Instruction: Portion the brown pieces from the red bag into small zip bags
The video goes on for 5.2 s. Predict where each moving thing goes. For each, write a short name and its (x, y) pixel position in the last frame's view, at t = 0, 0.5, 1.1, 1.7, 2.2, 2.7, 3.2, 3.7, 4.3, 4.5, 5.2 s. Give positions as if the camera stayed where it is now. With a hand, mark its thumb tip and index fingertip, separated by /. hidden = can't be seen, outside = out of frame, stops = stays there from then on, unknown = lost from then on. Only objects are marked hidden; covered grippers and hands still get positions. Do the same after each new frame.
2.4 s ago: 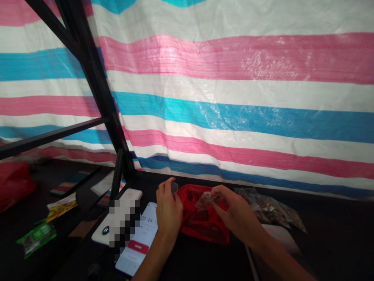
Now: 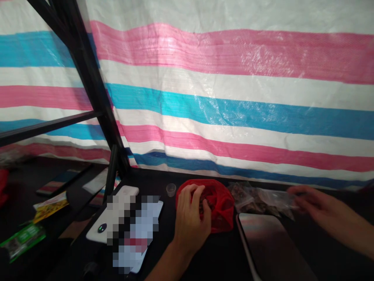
small clear zip bag: (276, 200) (305, 231) stops
small clear zip bag: hidden (275, 203) (234, 191) (216, 199) (218, 201) (224, 195) (214, 190) (212, 188) (290, 210) (294, 210) (294, 210)
small clear zip bag: hidden hidden hidden hidden hidden hidden hidden hidden hidden (261, 201) (227, 202)
left hand: (201, 200)/(205, 188) (202, 203)/(209, 194) (224, 210)/(226, 213) (221, 206)/(220, 215) (212, 208)/(211, 215) (214, 207)/(209, 188) (209, 209)/(209, 191) (212, 205)/(208, 189) (215, 219)/(221, 208) (217, 216)/(223, 208) (222, 200)/(222, 211)
right hand: (288, 199)/(282, 196) (289, 209)/(281, 203) (237, 200)/(237, 204) (222, 211)/(220, 217) (229, 206)/(228, 209) (229, 202)/(234, 194) (225, 209)/(222, 194) (227, 211)/(219, 198) (306, 211)/(305, 213) (279, 203)/(273, 196) (247, 208)/(242, 201)

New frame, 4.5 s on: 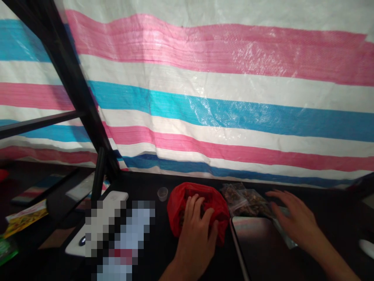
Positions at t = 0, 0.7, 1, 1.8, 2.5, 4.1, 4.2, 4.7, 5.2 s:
small clear zip bag: (254, 203) (220, 207) (213, 209) (213, 209) (204, 195) hidden (270, 202) (261, 195) (261, 195)
small clear zip bag: hidden hidden hidden hidden hidden (251, 208) (251, 208) (251, 208) (259, 197)
left hand: (210, 221)/(216, 212) (214, 206)/(214, 216) (219, 215)/(213, 224) (197, 199)/(199, 203) (197, 207)/(199, 193) (175, 205)/(179, 187) (173, 209)/(181, 187) (171, 207)/(179, 186) (200, 210)/(209, 206)
right hand: (272, 205)/(266, 197) (240, 214)/(234, 207) (220, 222)/(220, 215) (225, 210)/(227, 203) (220, 221)/(211, 205) unknown

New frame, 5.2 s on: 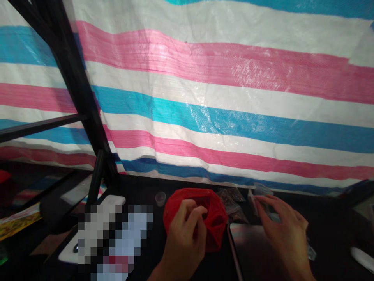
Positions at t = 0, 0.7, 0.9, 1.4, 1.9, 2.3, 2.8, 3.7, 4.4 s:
small clear zip bag: (256, 204) (214, 218) (217, 220) (218, 211) (211, 206) (207, 203) (240, 198) (259, 216) (259, 216)
small clear zip bag: hidden hidden hidden hidden hidden hidden hidden (234, 209) (226, 214)
left hand: (199, 216)/(208, 212) (219, 221)/(217, 231) (217, 225)/(213, 236) (198, 211)/(200, 205) (197, 214)/(199, 196) (197, 214)/(200, 198) (199, 213)/(199, 194) (197, 215)/(205, 209) (226, 237)/(227, 226)
right hand: (255, 204)/(253, 200) (221, 227)/(219, 222) (229, 223)/(228, 224) (224, 218)/(228, 203) (216, 226)/(218, 202) (214, 230)/(211, 204) (259, 207)/(252, 199) (242, 211)/(237, 202) (225, 235)/(221, 225)

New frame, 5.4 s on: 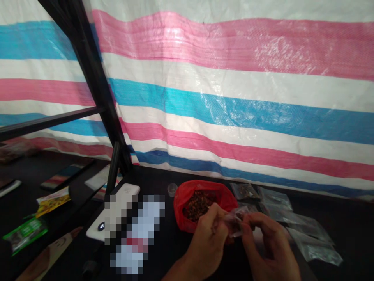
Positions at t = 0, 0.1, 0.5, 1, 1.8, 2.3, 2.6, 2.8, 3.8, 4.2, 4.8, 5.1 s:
small clear zip bag: (237, 221) (234, 215) (226, 207) (224, 200) (216, 201) (206, 192) (204, 191) (207, 193) (216, 203) (217, 200) (216, 198) (216, 197)
left hand: (230, 216)/(229, 228) (223, 209)/(220, 220) (207, 202)/(210, 205) (212, 208)/(218, 193) (207, 207)/(210, 192) (205, 198)/(208, 188) (204, 196)/(205, 188) (206, 199)/(205, 186) (213, 216)/(217, 199) (212, 214)/(211, 189) (207, 206)/(208, 186) (208, 205)/(207, 185)
right hand: (245, 224)/(245, 217) (244, 223)/(246, 212) (239, 216)/(239, 203) (236, 222)/(231, 205) (228, 225)/(219, 206) (232, 227)/(222, 211) (227, 228)/(220, 214) (240, 220)/(235, 210) (228, 228)/(221, 206) (226, 230)/(226, 204) (227, 232)/(220, 210) (228, 230)/(224, 208)

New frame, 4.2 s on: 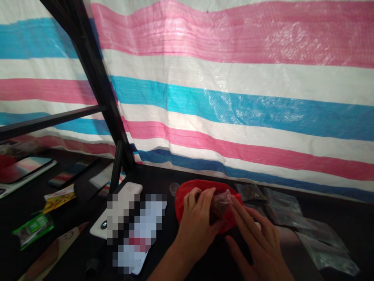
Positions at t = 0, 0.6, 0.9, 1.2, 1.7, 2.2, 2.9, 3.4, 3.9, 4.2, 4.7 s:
small clear zip bag: (221, 203) (221, 201) (221, 200) (221, 200) (294, 196) (308, 212) stops
small clear zip bag: (256, 210) (256, 210) (256, 210) (256, 210) (256, 210) (256, 210) (274, 194) (239, 217) (249, 216) (245, 214) (242, 215)
left hand: (216, 216)/(215, 190) (210, 208)/(212, 187) (211, 207)/(211, 186) (205, 205)/(210, 184) (205, 200)/(210, 184) (202, 201)/(210, 189) (215, 208)/(222, 208) (235, 222)/(238, 230) (246, 235)/(249, 237) (241, 228)/(238, 238) (239, 224)/(240, 235)
right hand: (231, 235)/(231, 207) (231, 236)/(225, 213) (233, 235)/(229, 212) (237, 232)/(233, 210) (307, 212)/(306, 193) (265, 218)/(259, 214) (286, 230)/(273, 201) (247, 238)/(241, 229) (244, 235)/(245, 239) (241, 235)/(242, 238) (246, 234)/(246, 237)

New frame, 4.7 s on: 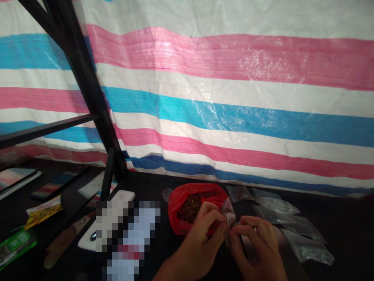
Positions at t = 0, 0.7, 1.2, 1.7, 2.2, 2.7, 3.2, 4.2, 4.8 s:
small clear zip bag: (228, 215) (203, 201) (206, 204) (201, 197) (208, 202) (257, 214) (257, 214) hidden hidden
small clear zip bag: (240, 194) (240, 194) (240, 194) (240, 194) (240, 194) (240, 194) (238, 186) (217, 216) (199, 202)
left hand: (226, 223)/(227, 233) (189, 191)/(189, 196) (205, 212)/(202, 188) (207, 208)/(202, 187) (208, 212)/(206, 191) (198, 207)/(205, 197) (200, 201)/(203, 199) (217, 214)/(213, 221) (189, 195)/(191, 197)
right hand: (233, 232)/(234, 235) (219, 206)/(216, 198) (213, 205)/(200, 193) (233, 207)/(229, 212) (217, 199)/(210, 192) (258, 196)/(252, 196) (246, 187)/(238, 185) (216, 216)/(214, 222) (209, 214)/(201, 192)

